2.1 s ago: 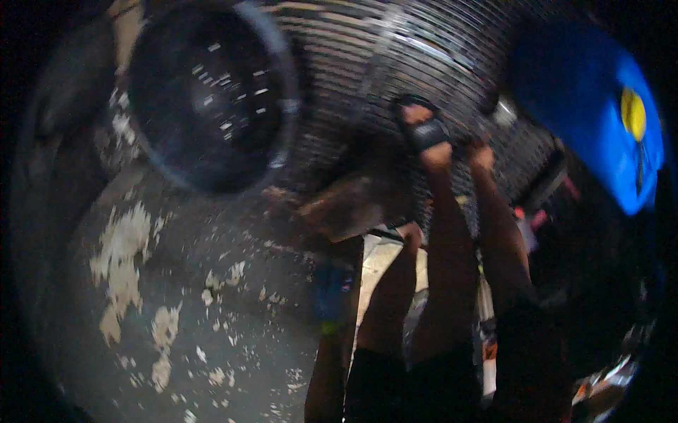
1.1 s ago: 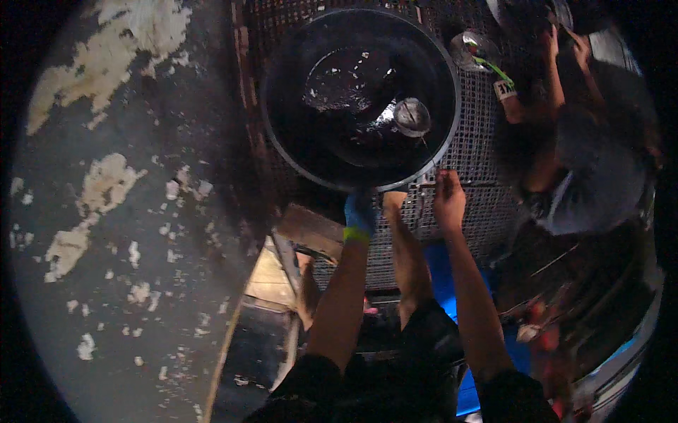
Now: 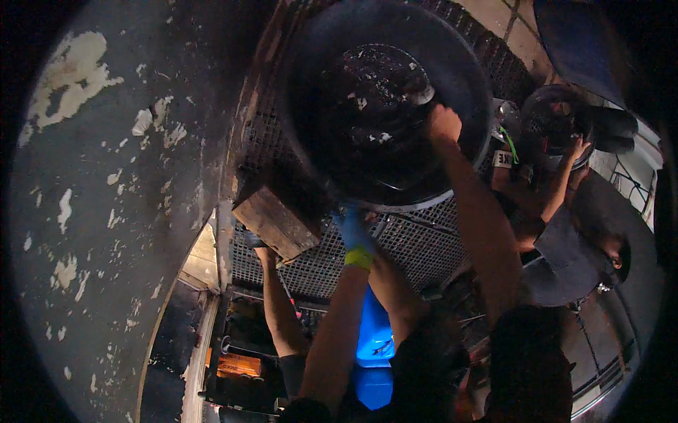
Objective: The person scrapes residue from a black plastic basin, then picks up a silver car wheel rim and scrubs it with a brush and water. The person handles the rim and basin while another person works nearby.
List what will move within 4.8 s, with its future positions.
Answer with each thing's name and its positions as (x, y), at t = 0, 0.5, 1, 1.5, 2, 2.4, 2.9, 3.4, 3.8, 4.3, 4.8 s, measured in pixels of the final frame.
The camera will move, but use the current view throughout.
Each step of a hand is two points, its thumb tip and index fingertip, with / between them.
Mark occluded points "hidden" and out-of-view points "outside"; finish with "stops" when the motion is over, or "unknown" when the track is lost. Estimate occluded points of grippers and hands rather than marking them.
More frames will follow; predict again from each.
metal can scoop with wire handle: (417, 90) (375, 62) (342, 79) (310, 105) (380, 92) (411, 85) (395, 53) (359, 63) (322, 94) (302, 128) (353, 153)
black plastic basin: (386, 104) (375, 108) (364, 108) (365, 103) (365, 103) (364, 112) (366, 108) (356, 105) (349, 103) stops
left hand: (361, 209)/(347, 198) (358, 208)/(351, 198) (311, 177)/(309, 173) (306, 221)/(301, 208) (315, 211)/(318, 200) (345, 184)/(330, 183) (339, 196)/(332, 191) (301, 181)/(302, 175) (298, 163)/(287, 166) (278, 241)/(267, 225) (294, 275)/(287, 255)
right hand: (429, 114)/(433, 114) (394, 85)/(399, 89) (392, 105)/(385, 96) (354, 139)/(341, 128) (383, 106)/(389, 102) (425, 98)/(431, 102) (405, 69)/(413, 71) (409, 91)/(404, 86) (390, 121)/(376, 107) (351, 164)/(346, 148) (396, 192)/(391, 179)

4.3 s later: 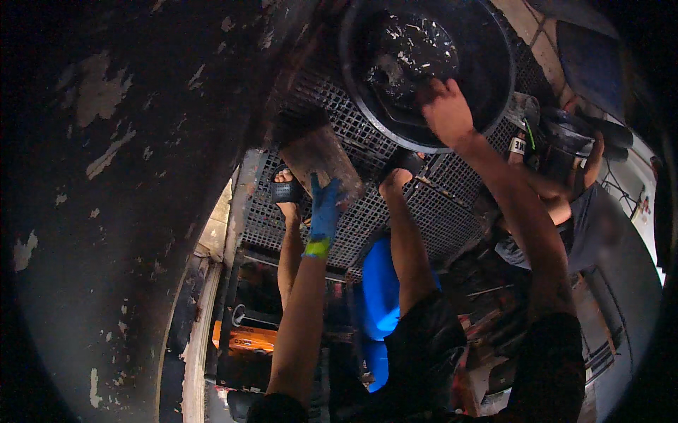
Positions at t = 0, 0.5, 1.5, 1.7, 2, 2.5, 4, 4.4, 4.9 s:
metal can scoop with wire handle: (388, 72) (421, 108) (440, 32) (427, 27) (401, 32) (424, 68) (446, 76) (473, 96) (453, 67)
left hand: (334, 185)/(315, 171) (343, 226)/(331, 206) (393, 195)/(381, 177) (395, 194)/(385, 177) (380, 208)/(376, 190) (375, 200)/(369, 185) (347, 152)/(330, 136) (349, 159)/(333, 144) (348, 159)/(336, 141)
right hand: (432, 112)/(427, 98) (458, 147)/(454, 135) (449, 36)/(456, 37) (439, 38)/(444, 39) (441, 64)/(440, 56) (452, 103)/(448, 92) (487, 114)/(478, 94) (495, 138)/(497, 133) (478, 62)/(479, 62)

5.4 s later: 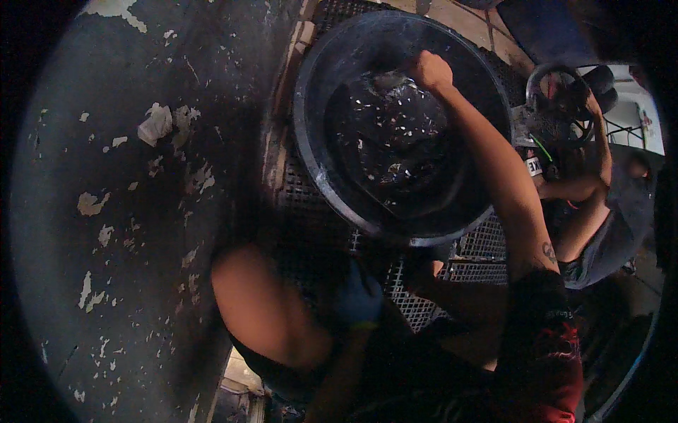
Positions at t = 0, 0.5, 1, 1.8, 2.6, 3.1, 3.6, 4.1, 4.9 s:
metal can scoop with wire handle: (391, 82) (446, 110) (474, 178) (440, 115) (387, 89) (461, 200) (424, 204) (449, 116) (377, 81)
right hand: (415, 69)/(417, 65) (511, 135)/(505, 128) (517, 230)/(511, 209) (457, 99)/(455, 94) (443, 104)/(439, 99) (514, 242)/(504, 221) (476, 263)/(468, 245) (474, 118)/(475, 114) (400, 102)/(396, 99)

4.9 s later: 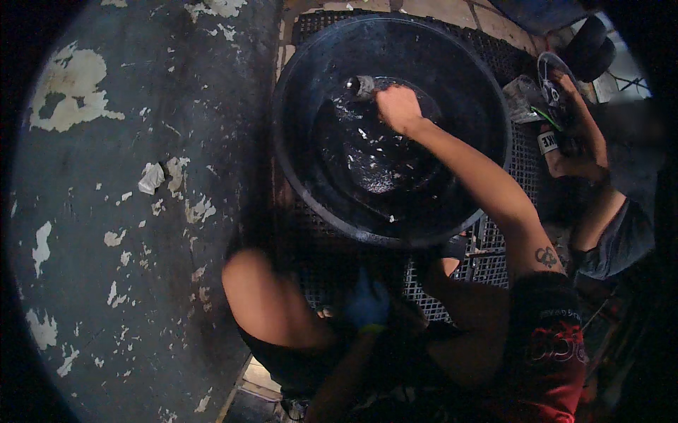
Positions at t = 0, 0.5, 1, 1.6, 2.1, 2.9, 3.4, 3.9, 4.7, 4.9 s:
metal can scoop with wire handle: (359, 89) (336, 118) (385, 96) (399, 99) (354, 107) (411, 132) (407, 106) (418, 102) (415, 112) (396, 102)
black plastic basin: (391, 130) (391, 130) (391, 130) (391, 130) (391, 130) (391, 130) (391, 130) (390, 133) (375, 137) (372, 137)
left hand: (378, 284)/(361, 271) (380, 282)/(364, 267) (381, 278)/(364, 264) (379, 280)/(364, 265) (381, 281)/(364, 268) (374, 280)/(358, 264) (376, 279)/(361, 264) (357, 240)/(363, 238) (336, 264)/(306, 220) (335, 263)/(303, 220)
right hand: (385, 104)/(382, 102) (400, 148)/(379, 130) (442, 114)/(432, 103) (404, 96)/(409, 101) (395, 118)/(394, 112) (458, 156)/(450, 144) (416, 104)/(419, 106) (432, 98)/(433, 95) (417, 87)/(419, 86) (406, 84)/(408, 85)

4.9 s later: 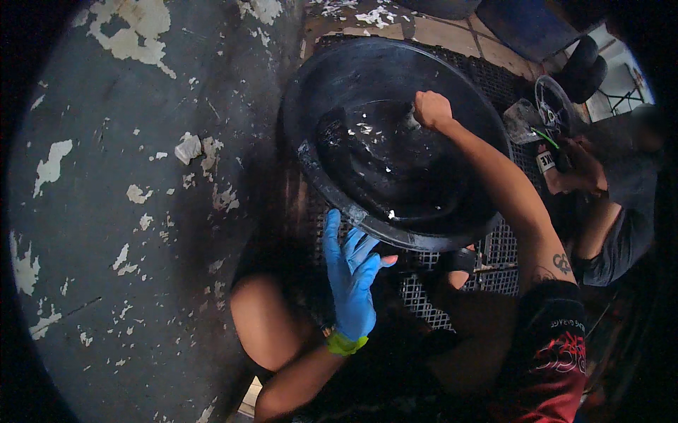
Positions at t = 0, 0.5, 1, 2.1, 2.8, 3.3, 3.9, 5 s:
metal can scoop with wire handle: (410, 121) (376, 110) (362, 126) (427, 136) (394, 100) (411, 113) (464, 193) (444, 134)
left hand: (367, 256)/(335, 214) (359, 241)/(325, 221) (367, 223)/(330, 211) (363, 219)/(366, 212) (373, 240)/(358, 209) (356, 221)/(361, 211) (338, 195)/(349, 194) (352, 220)/(359, 219)
right hand: (420, 104)/(422, 105) (418, 115)/(417, 112) (414, 145)/(401, 133) (467, 138)/(462, 135) (415, 102)/(414, 99) (474, 120)/(470, 114) (517, 224)/(507, 209) (485, 142)/(483, 137)

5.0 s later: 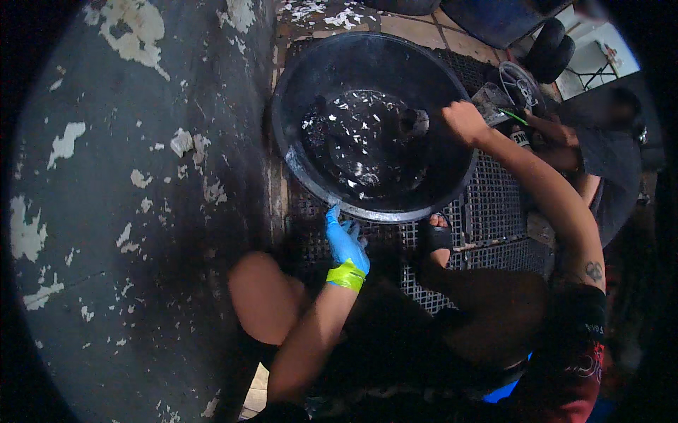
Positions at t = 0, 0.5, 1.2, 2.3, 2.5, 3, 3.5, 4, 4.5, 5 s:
metal can scoop with wire handle: (414, 123) (413, 121) (381, 97) (428, 155) (434, 164) (432, 118) (408, 119) (383, 87) (355, 97) (360, 129)
black plastic basin: (374, 128) (384, 116) (376, 113) (377, 128) (376, 129) (373, 127) (372, 118) (385, 107) (377, 120) (378, 122)
left hand: (335, 206)/(342, 207) (335, 199)/(351, 187) (320, 205)/(347, 197) (325, 192)/(331, 193) (319, 194)/(322, 193) (329, 192)/(339, 197) (337, 211)/(342, 202) (362, 213)/(358, 199) (349, 215)/(357, 208) (344, 203)/(353, 201)
right hand: (453, 126)/(451, 122) (424, 98)/(419, 94) (395, 92)/(397, 92) (484, 163)/(473, 150) (488, 178)/(477, 165) (465, 141)/(464, 135) (413, 102)/(412, 104) (382, 95)/(385, 97) (392, 100)/(392, 99) (412, 130)/(411, 128)

